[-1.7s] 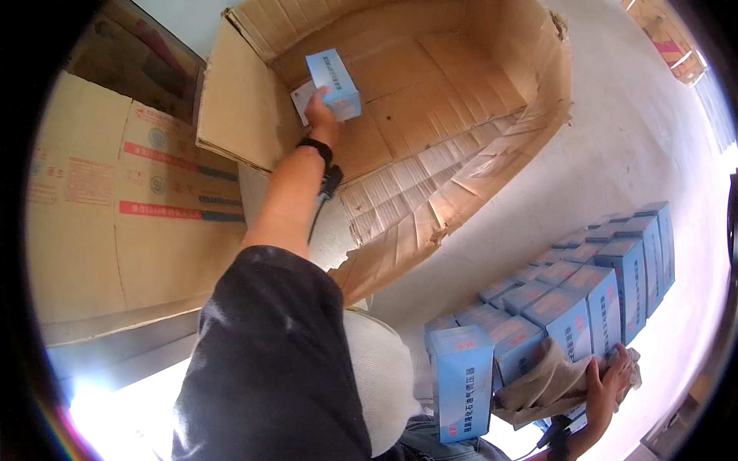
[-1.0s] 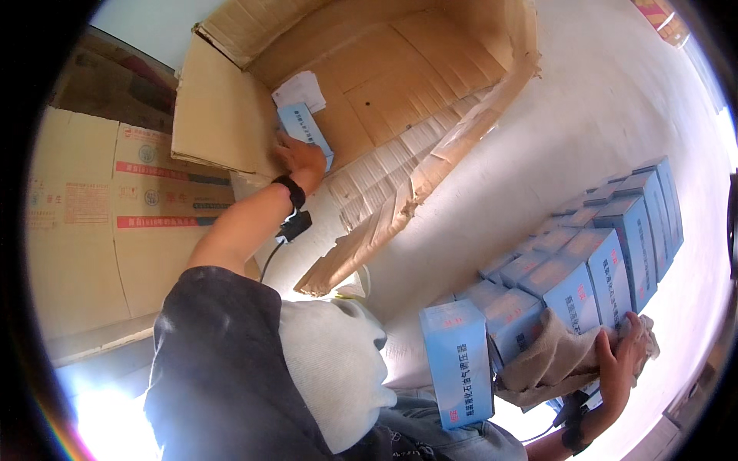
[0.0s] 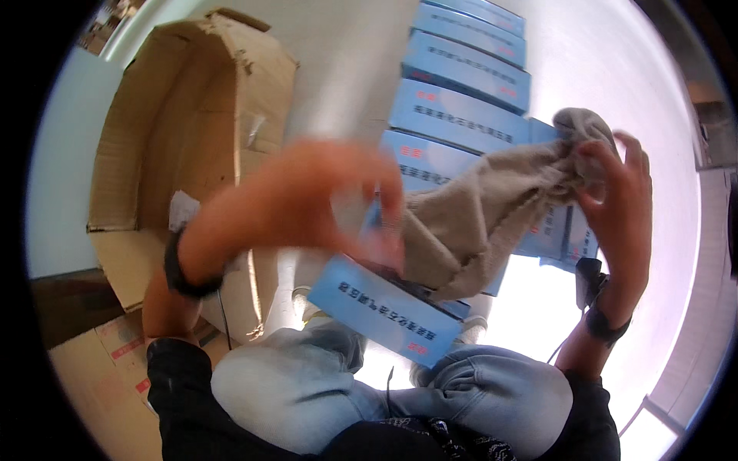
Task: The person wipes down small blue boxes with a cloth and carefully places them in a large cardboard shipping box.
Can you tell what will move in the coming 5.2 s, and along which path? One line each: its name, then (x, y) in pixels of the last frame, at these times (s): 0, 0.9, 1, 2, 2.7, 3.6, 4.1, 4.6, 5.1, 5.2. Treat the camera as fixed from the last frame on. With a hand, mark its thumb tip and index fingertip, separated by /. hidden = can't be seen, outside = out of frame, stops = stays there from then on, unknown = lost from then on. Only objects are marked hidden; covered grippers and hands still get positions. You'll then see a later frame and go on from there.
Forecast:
grey-brown cloth: (490, 213) (649, 206) (649, 209) (482, 238) (496, 173) (456, 225) (443, 217) (429, 207) (426, 130) (412, 72)
small blue box: (384, 311) (456, 154) (467, 160) (557, 186) (524, 131) hidden hidden hidden (460, 66) (504, 28)
left hand: (349, 239)/(358, 200) (476, 171)/(416, 117) (480, 181)/(422, 117) (387, 241)/(447, 172) (455, 229)/(423, 126) (439, 262)/(460, 204) (378, 254)/(401, 186) (337, 225)/(348, 146) (379, 166)/(396, 36) (422, 138)/(453, 9)
right hand: (581, 189)/(584, 145) (707, 193)/(714, 178) (703, 193)/(713, 177) (622, 207)/(625, 188) (533, 158)/(554, 132) (425, 238)/(441, 207) (361, 273)/(376, 223) (525, 190)/(500, 145) (479, 130)/(466, 65) (470, 92)/(462, 26)

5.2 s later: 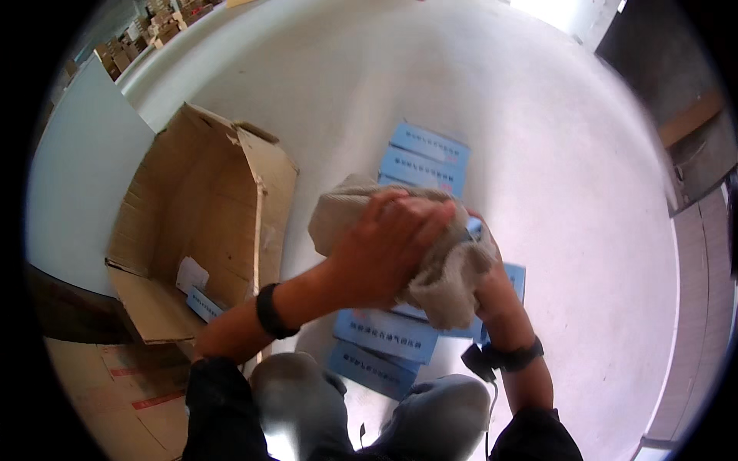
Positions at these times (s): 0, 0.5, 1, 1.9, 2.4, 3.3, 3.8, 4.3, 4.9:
grey-brown cloth: (415, 248) (337, 267) (306, 314) (222, 289) (202, 332) (219, 336) (236, 334) (243, 321) (330, 334)
small blue box: (467, 230) (333, 237) (249, 303) (198, 321) (184, 337) (190, 310) (203, 313) (196, 315) (196, 315)
left hand: (416, 279)/(442, 217) (318, 269)/(307, 237) (347, 348)/(348, 340) (236, 337)/(242, 298) (184, 347)/(200, 309) (215, 329)/(198, 333) (243, 336)/(224, 336) (212, 362)/(204, 351) (286, 333)/(294, 316)
right hand: (443, 271)/(447, 209) (376, 269)/(383, 238) (311, 271)/(287, 276) (239, 354)/(195, 331) (241, 364)/(203, 324) (220, 306)/(217, 299) (223, 315)/(229, 308) (193, 303)/(193, 281) (428, 357)/(397, 322)

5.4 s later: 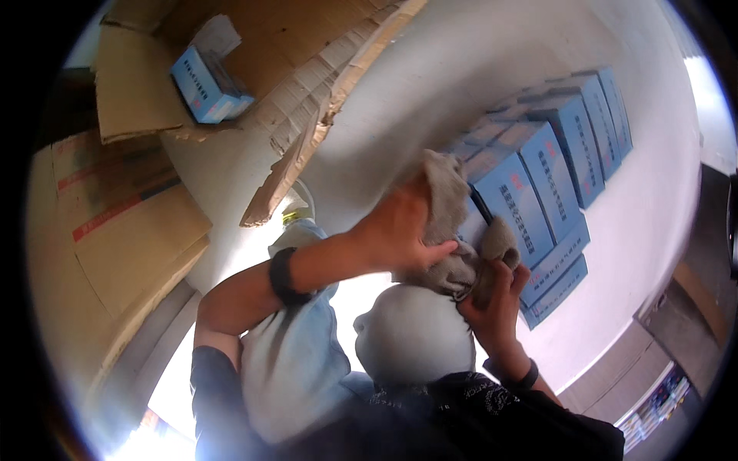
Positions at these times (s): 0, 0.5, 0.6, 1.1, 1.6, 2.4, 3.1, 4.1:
grey-brown cloth: (452, 236) (466, 223) (468, 218) (459, 245) (451, 310) (409, 294) (392, 281) (573, 276)
small blue box: (470, 219) (473, 219) (474, 218) (476, 218) (446, 255) (399, 294) (437, 259) (433, 261)
left hand: (457, 244)/(455, 202) (444, 278)/(456, 266) (441, 281)/(460, 266) (425, 264)/(456, 189) (381, 248)/(415, 200) (372, 297)/(395, 257) (382, 276)/(393, 239) (384, 251)/(420, 210)
right hand: (469, 295)/(493, 259) (451, 282)/(486, 255) (449, 280)/(486, 254) (459, 285)/(488, 261) (504, 383)/(534, 339) (424, 304)/(425, 304) (443, 285)/(464, 277) (545, 299)/(584, 293)

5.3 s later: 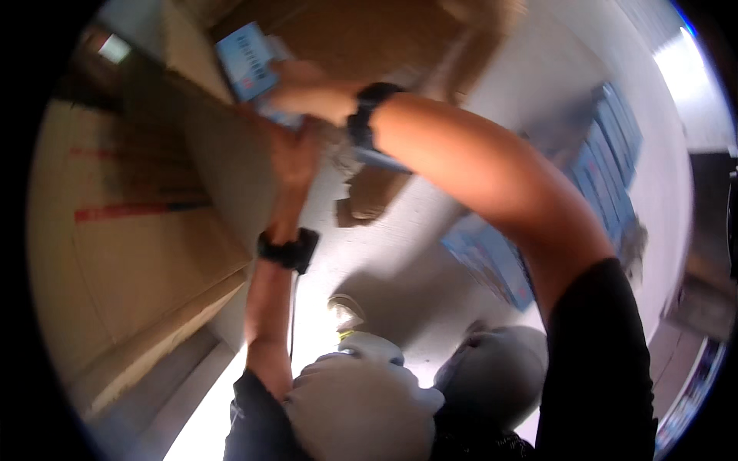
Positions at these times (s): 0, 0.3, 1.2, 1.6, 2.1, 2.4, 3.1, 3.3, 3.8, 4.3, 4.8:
small blue box: (251, 67) (255, 63) (255, 63) (255, 63) (255, 63) (255, 63) (255, 63) (255, 63) (285, 83) (282, 79) (292, 69)
small blue box: (484, 256) (483, 254) (480, 245) (469, 249) (452, 88) (268, 21) (257, 44) (270, 43) (287, 39) (275, 41) (319, 10)
left hand: (307, 121)/(254, 104) (373, 159)/(345, 96) (486, 256)/(498, 181) (483, 209)/(458, 192) (420, 85)/(360, 59) (312, 35)/(260, 24) (306, 123)/(295, 117) (305, 121)/(297, 109) (313, 117)/(310, 103) (266, 83)/(270, 78) (364, 60)/(306, 43)
right hand: (268, 100)/(272, 75) (349, 176)/(359, 164) (523, 296)/(536, 269) (506, 297)/(534, 263) (513, 126)/(542, 63) (260, 11)/outside (275, 9)/(280, 17) (316, 30)/(311, 62) (298, 28)/(282, 50) (287, 26)/(273, 44) (336, 22)/(325, 16)

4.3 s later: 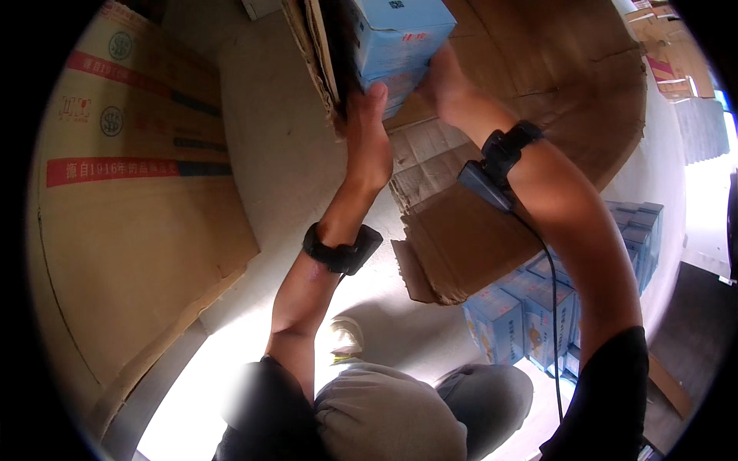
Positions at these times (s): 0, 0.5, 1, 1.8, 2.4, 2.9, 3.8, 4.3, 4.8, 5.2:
small blue box: (355, 69) (355, 69) (355, 69) (355, 69) (355, 69) (355, 69) (432, 58) (441, 67) (438, 61) (438, 61)
small blue box: (394, 90) (401, 76) (405, 66) (412, 76) (405, 65) (400, 75) (387, 63) stops
small blue box: (401, 32) (467, 26) (455, 18) (455, 18) (455, 18) (455, 18) (455, 18) (457, 7) (459, 3) (468, 33)
left hand: (372, 84)/(366, 69) (491, 118)/(435, 56) (473, 134)/(434, 74) (447, 159)/(413, 113) (397, 153)/(368, 120) (392, 147)/(346, 118) (457, 114)/(440, 86) (447, 114)/(441, 56) (450, 116)/(435, 63) (451, 115)/(435, 64)
right hand: (424, 22)/(388, 29) (470, 46)/(459, 30) (433, 71)/(424, 64) (417, 69)/(418, 81) (405, 92)/(423, 73) (384, 87)/(405, 68) (448, 82)/(444, 79) (434, 32)/(437, 15) (440, 12)/(474, 16) (460, 67)/(481, 48)

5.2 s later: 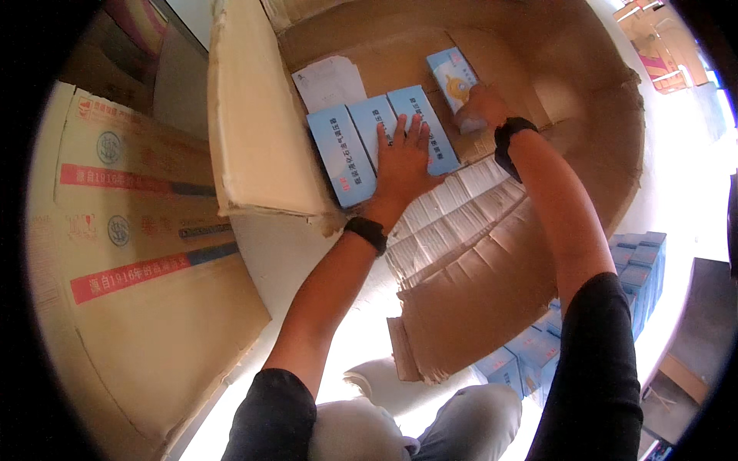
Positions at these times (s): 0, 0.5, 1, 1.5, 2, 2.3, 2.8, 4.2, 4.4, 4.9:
grey-brown cloth: hidden hidden hidden hidden hidden hidden (619, 420) (569, 450) (582, 455) (584, 441)
small blue box: (455, 85) (449, 109) (453, 112) (451, 109) (448, 109) (461, 121) (461, 121) (461, 121) (461, 121) hidden
left hand: (443, 177)/(424, 125) (442, 173)/(424, 122) (441, 172)/(426, 121) (441, 170)/(431, 130) (439, 163)/(429, 126) (423, 193)/(423, 147) (461, 355)/(480, 347) outside/(494, 430) outside/(517, 460) (576, 421)/(589, 369)
right hand: (451, 119)/(472, 94) (440, 124)/(455, 101) (460, 143)/(459, 114) (454, 150)/(461, 115) (453, 140)/(456, 107) (445, 160)/(446, 151) (611, 357)/(613, 355) (534, 429)/(553, 416) (542, 429)/(561, 418) (511, 413)/(530, 404)

